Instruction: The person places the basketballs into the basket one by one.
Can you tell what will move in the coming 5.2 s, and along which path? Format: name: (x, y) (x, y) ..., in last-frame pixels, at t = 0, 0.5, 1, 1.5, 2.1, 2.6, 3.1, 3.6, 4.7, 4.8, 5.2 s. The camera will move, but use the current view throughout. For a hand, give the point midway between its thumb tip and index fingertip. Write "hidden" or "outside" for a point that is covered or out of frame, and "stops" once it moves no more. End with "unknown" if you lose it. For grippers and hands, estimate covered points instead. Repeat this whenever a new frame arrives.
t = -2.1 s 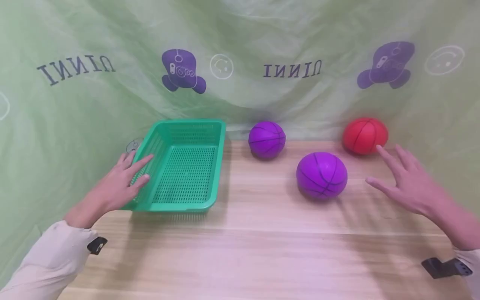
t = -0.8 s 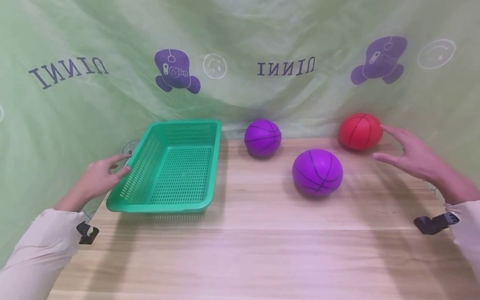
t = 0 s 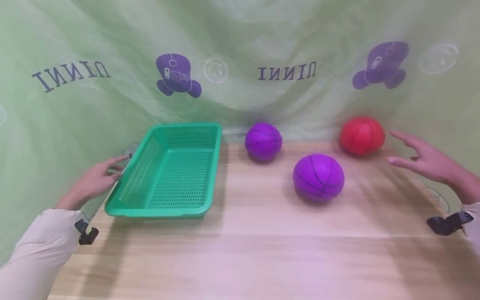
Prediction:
red basketball: (362, 136) (362, 136) (362, 136) (362, 136) (362, 136) (361, 134) (360, 135) (360, 136) (372, 150) (373, 151) (378, 155)
right hand: (393, 144) (403, 142) (408, 144) (403, 143) (396, 135) (373, 125) (366, 125) (367, 127) (380, 141) (383, 141) (388, 146)

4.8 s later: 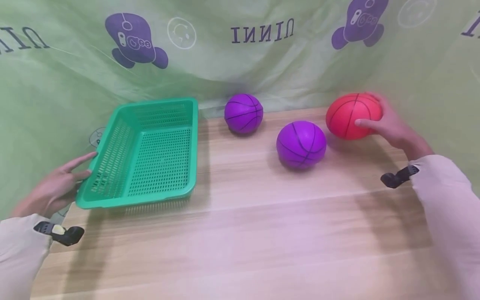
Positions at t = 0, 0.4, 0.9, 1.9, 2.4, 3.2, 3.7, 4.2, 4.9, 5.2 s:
red basketball: (354, 117) (359, 121) (365, 125) (349, 118) (327, 116) (289, 120) (264, 121) (240, 126) (188, 136) (171, 145)
right hand: (362, 106) (368, 111) (374, 114) (359, 106) (334, 105) (294, 109) (268, 110) (242, 115) (190, 125) (168, 137)

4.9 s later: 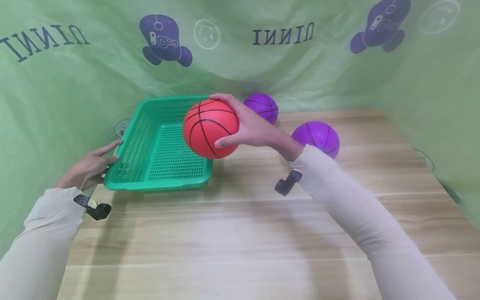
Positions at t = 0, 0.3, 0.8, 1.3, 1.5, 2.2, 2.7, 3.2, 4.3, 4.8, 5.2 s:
red basketball: (211, 128) (195, 136) (179, 152) (179, 157) (180, 159) stops
right hand: (212, 118) (192, 129) (174, 147) (171, 154) (172, 158) (172, 167) (176, 161) (183, 153) (235, 132) (263, 125) (283, 123)

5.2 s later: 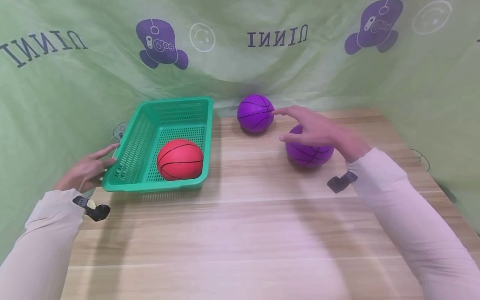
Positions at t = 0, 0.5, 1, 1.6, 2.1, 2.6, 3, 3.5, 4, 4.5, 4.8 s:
purple basketball: (309, 147) (309, 147) (309, 147) (309, 147) (310, 144) (302, 144) (298, 144) (283, 134) (267, 127) (254, 121) (240, 119)
right hand: (277, 124) (300, 124) (320, 125) (335, 131) (326, 138) (310, 136) (303, 136) (287, 128) (272, 120) (259, 115) (244, 112)

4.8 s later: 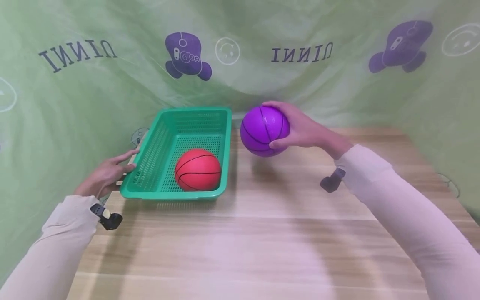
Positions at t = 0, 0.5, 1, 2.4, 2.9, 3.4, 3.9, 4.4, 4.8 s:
purple basketball: (265, 131) (244, 121) (222, 113) (206, 111) (203, 120) (203, 129) (203, 131) stops
right hand: (268, 124) (244, 114) (223, 107) (203, 106) (198, 118) (196, 129) (196, 131) (211, 116) (237, 109)

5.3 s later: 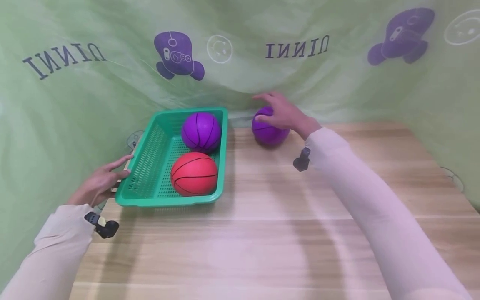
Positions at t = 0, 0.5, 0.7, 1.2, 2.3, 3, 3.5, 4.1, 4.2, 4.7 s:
right hand: (254, 108) (275, 107) (282, 110) (297, 121) (304, 121) (289, 116) (275, 115) stops

